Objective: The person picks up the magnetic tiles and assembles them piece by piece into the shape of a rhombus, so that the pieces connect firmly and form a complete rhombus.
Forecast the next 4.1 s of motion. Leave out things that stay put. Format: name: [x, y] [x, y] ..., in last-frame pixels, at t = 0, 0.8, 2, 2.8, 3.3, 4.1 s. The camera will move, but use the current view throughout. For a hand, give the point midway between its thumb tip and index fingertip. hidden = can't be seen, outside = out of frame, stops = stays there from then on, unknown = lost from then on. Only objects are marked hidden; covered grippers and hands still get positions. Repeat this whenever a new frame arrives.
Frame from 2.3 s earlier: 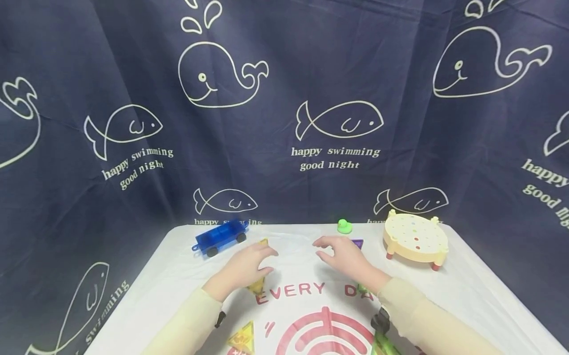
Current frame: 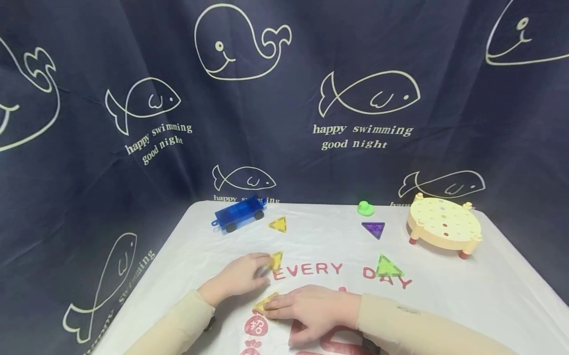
yellow triangular magnetic tile: [276, 260] [276, 261] [278, 260] [278, 261] [279, 261] [292, 256]
yellow triangular magnetic tile: [266, 305] [298, 292] [326, 262] stops
left hand: [276, 271] [283, 266] [285, 268] [285, 269] [285, 269] [291, 258]
right hand: [281, 329] [311, 316] [329, 282] [329, 264] stops

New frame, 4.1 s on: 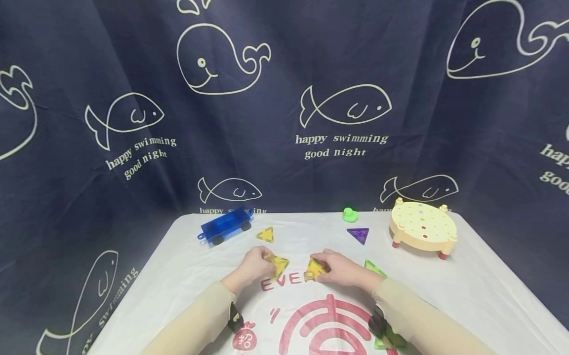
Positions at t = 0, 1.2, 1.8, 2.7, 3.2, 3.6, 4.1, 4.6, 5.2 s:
yellow triangular magnetic tile: [279, 264] [295, 260] [299, 260] [301, 261] [301, 261] [301, 261] [300, 256] [301, 252] [302, 252]
yellow triangular magnetic tile: [315, 268] [308, 268] [307, 268] [307, 270] [306, 270] [305, 270] [304, 268] stops
yellow triangular magnetic tile: [267, 235] [267, 235] [267, 235] [267, 235] [267, 235] [267, 235] [268, 235] [268, 242] [269, 262]
left hand: [278, 266] [296, 262] [302, 263] [305, 265] [288, 268] [272, 246] [275, 245] [275, 255] [277, 279]

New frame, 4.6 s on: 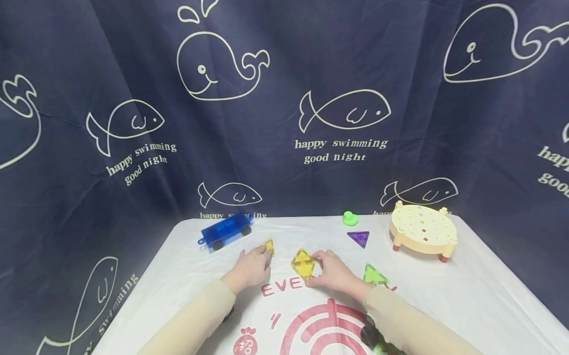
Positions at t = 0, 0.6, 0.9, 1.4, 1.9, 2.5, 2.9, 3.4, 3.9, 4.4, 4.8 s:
yellow triangular magnetic tile: [269, 247] [270, 267] [269, 268] [269, 269] [270, 267] [283, 270] [290, 269] [293, 266] [298, 263] stops
left hand: [275, 259] [278, 284] [271, 270] [274, 276] [275, 272] [287, 275] [290, 273] [295, 268] [302, 265] [303, 263] [307, 261]

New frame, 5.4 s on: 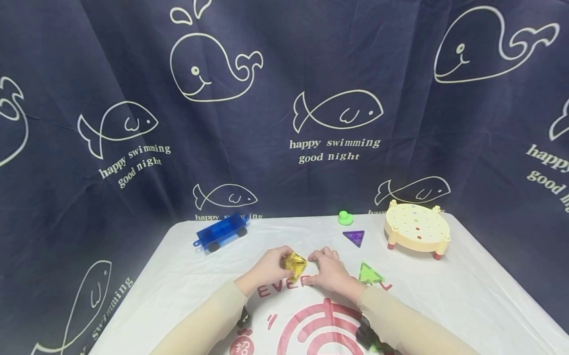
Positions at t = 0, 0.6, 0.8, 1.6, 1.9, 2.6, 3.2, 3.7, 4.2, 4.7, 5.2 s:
yellow triangular magnetic tile: [296, 258] [266, 262] stops
yellow triangular magnetic tile: [298, 270] [268, 274] [263, 274] stops
yellow triangular magnetic tile: [292, 263] [261, 267] [256, 267] stops
green triangular magnetic tile: [369, 274] [369, 274] [369, 274] [367, 273] [367, 272] [340, 270] [333, 270] [335, 271] [335, 270] [325, 272] [322, 272]
left hand: [300, 267] [270, 271] [265, 271] [264, 270] [266, 270] [260, 276] [270, 310] [313, 293] [344, 290] [332, 294] [330, 294]
right hand: [311, 273] [319, 271] [328, 271] [364, 288] [364, 289] [339, 287] [334, 282] [365, 284] [371, 302] [377, 323] [379, 335]

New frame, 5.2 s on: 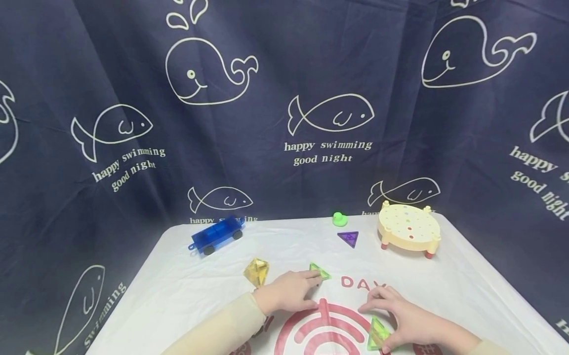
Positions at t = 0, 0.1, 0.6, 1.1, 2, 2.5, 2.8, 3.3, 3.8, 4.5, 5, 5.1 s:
green triangular magnetic tile: [379, 335] [379, 334] [377, 323] [375, 311] [357, 280] [339, 260] [329, 257] [318, 261] stops
left hand: [327, 294] [327, 293] [321, 293] [318, 304] [326, 300] [323, 301] [324, 301] [326, 300] stops
right hand: [375, 332] [375, 332] [376, 320] [375, 312] [361, 279] [348, 261] [337, 259] [328, 261] [328, 263] [340, 247] [350, 248] [351, 249]

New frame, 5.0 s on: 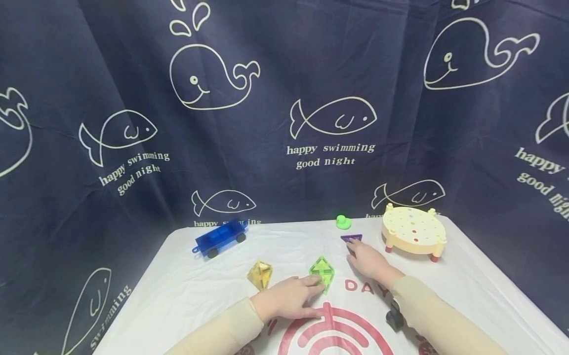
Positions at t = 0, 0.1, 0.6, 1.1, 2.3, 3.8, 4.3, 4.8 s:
purple triangular magnetic tile: [352, 240] [352, 240] [356, 254] [358, 267] [358, 268] [336, 277] [332, 276] [329, 273]
right hand: [353, 251] [354, 252] [359, 271] [361, 286] [369, 268] [346, 277] [340, 275] [337, 273]

